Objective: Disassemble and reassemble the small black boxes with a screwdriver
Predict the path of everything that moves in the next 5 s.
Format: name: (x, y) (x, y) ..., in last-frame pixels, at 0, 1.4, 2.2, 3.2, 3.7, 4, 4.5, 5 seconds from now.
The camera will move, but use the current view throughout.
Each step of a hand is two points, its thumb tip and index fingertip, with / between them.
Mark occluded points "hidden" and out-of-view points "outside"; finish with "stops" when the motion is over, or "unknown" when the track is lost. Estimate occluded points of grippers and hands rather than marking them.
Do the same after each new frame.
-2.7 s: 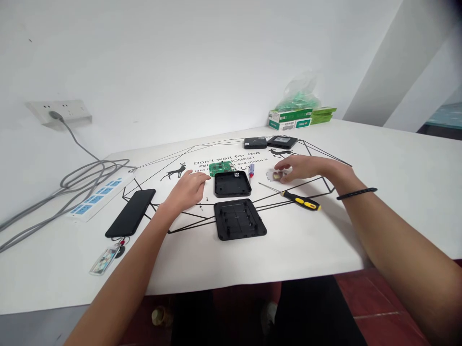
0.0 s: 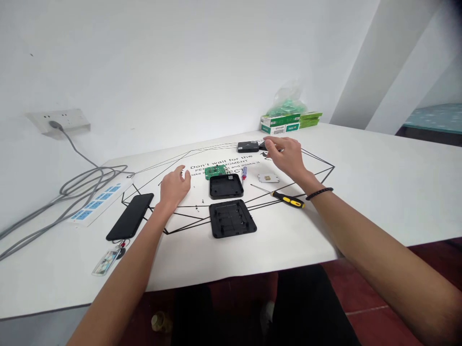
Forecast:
silver metal plate with yellow pad: (268, 178) (269, 179) (260, 173) (229, 217) stops
black and yellow screwdriver: (282, 197) (282, 197) (282, 197) (282, 197) (282, 197) (282, 197) (269, 165) (250, 154)
left hand: (186, 173)/(186, 169) (186, 182)/(197, 179) (182, 184)/(196, 179) (186, 183)/(194, 183) (195, 196)/(199, 200) (199, 202)/(194, 206) (196, 208)/(196, 210) (201, 177)/(198, 180)
right hand: (269, 143)/(261, 145) (267, 185)/(270, 183) (260, 181)/(257, 178) (231, 229)/(234, 220) (239, 185)/(252, 191) (275, 202)/(286, 193) (262, 174)/(268, 175) (247, 157)/(248, 159)

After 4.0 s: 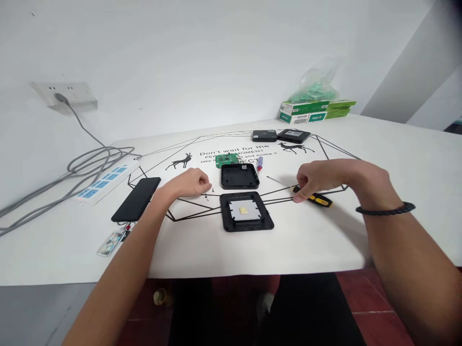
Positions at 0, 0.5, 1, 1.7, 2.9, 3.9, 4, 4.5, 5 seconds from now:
black and yellow screwdriver: (304, 192) (294, 155) (276, 138) (249, 166) (246, 163) (262, 182) (257, 180) (244, 179) (239, 181)
left hand: (209, 190)/(203, 194) (205, 197)/(205, 198) (213, 163)/(209, 166) (215, 153)/(214, 157) (209, 148)/(208, 156) (218, 182)/(221, 182) (217, 186)/(220, 187) (212, 185)/(213, 188) (208, 190)/(211, 194)
right hand: (294, 197)/(308, 188) (283, 164)/(289, 166) (271, 143)/(270, 146) (244, 167)/(238, 169) (239, 165)/(234, 161) (251, 170)/(265, 179) (245, 170)/(261, 179) (236, 171)/(250, 178) (238, 177)/(239, 179)

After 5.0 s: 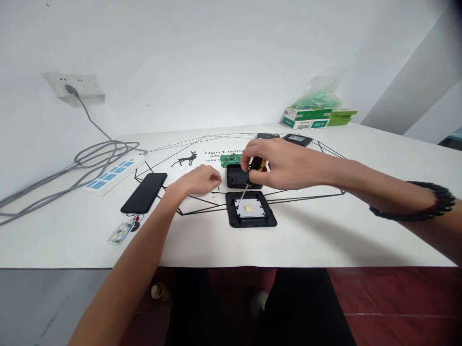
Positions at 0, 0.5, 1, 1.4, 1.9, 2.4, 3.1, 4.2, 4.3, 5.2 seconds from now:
black and yellow screwdriver: (251, 178) (247, 177) (247, 177) (247, 177) (248, 177) (244, 177) (243, 176) (274, 149) (273, 149) (289, 172)
left hand: (215, 186)/(218, 190) (212, 188)/(216, 190) (216, 189)/(218, 192) (219, 185)/(220, 188) (234, 165)/(229, 168) (229, 167)/(224, 165) (234, 173)/(229, 174) (229, 160)/(228, 161) (229, 160)/(228, 161) (229, 157)/(230, 158)
right hand: (249, 175)/(249, 176) (244, 177)/(241, 174) (240, 177)/(235, 174) (239, 177)/(236, 175) (240, 175)/(240, 172) (239, 176)/(238, 173) (236, 179)/(243, 176) (261, 142)/(271, 145) (261, 143)/(273, 147) (280, 164)/(291, 167)

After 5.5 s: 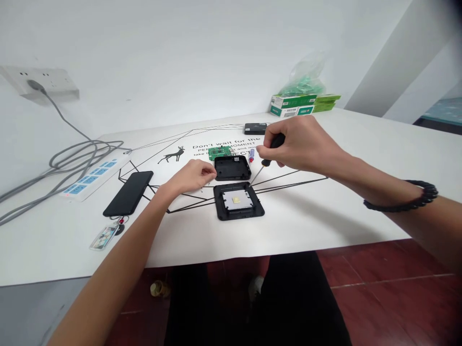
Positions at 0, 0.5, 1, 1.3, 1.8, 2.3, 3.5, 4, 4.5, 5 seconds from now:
black and yellow screwdriver: (268, 159) (260, 161) (257, 163) (254, 163) (252, 162) (252, 162) (256, 163) (254, 162) (250, 164) (244, 162)
left hand: (215, 178)/(216, 183) (216, 177)/(217, 182) (202, 182)/(205, 185) (198, 185)/(202, 186) (199, 189)/(201, 190) (212, 176)/(212, 177) (219, 158)/(214, 160) (219, 159)/(215, 162) (220, 160)/(216, 163) (222, 162)/(217, 165)
right hand: (260, 151)/(269, 155) (247, 155)/(258, 159) (250, 164)/(254, 164) (248, 165)/(249, 162) (243, 161)/(247, 159) (241, 163)/(241, 156) (247, 161)/(247, 156) (244, 159)/(242, 154) (240, 163)/(238, 155) (234, 168)/(231, 159)

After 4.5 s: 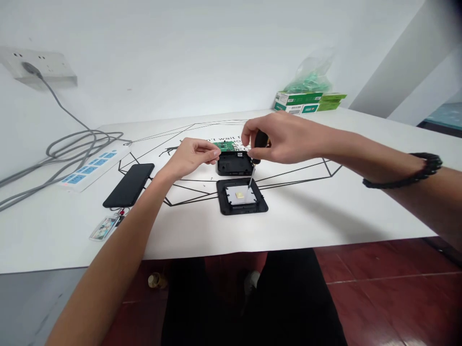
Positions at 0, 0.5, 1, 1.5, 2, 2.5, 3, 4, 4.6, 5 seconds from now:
black and yellow screwdriver: (256, 158) (250, 155) (262, 155) (259, 154) (259, 155) (259, 146) (268, 123) (273, 125) (276, 160) (274, 162)
left hand: (225, 153)/(220, 156) (227, 155)/(222, 159) (229, 162)/(227, 164) (238, 173)/(236, 175) (239, 174)/(239, 176) (237, 164)/(235, 165) (225, 143)/(225, 147) (229, 143)/(229, 146) (219, 151)/(218, 156) (218, 155)/(218, 161)
right hand: (246, 157)/(243, 149) (240, 162)/(236, 153) (252, 159)/(254, 151) (248, 163)/(247, 152) (248, 160)/(251, 148) (246, 147)/(257, 141) (255, 120)/(278, 116) (262, 125)/(277, 127) (258, 158)/(277, 156) (256, 159)/(275, 158)

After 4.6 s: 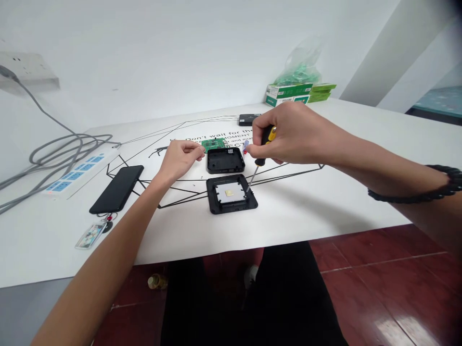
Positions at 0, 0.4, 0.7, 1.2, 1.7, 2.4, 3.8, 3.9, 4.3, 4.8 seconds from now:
black and yellow screwdriver: (261, 157) (259, 159) (257, 161) (255, 163) (251, 164) (251, 163) (254, 164) (254, 165) (258, 165) (258, 157)
left hand: (206, 149)/(206, 155) (206, 153)/(206, 160) (203, 154)/(204, 161) (200, 171)/(204, 172) (202, 164)/(207, 165) (205, 164)/(211, 165) (205, 160)/(213, 161) (206, 161)/(213, 162) (207, 162)/(214, 163) (214, 169)/(215, 173)
right hand: (244, 155)/(261, 152) (241, 156)/(260, 155) (248, 164)/(251, 161) (245, 167)/(247, 163) (239, 163)/(236, 160) (243, 162)/(240, 158) (244, 165)/(244, 157) (245, 167)/(243, 160) (255, 171)/(254, 162) (249, 159)/(260, 153)

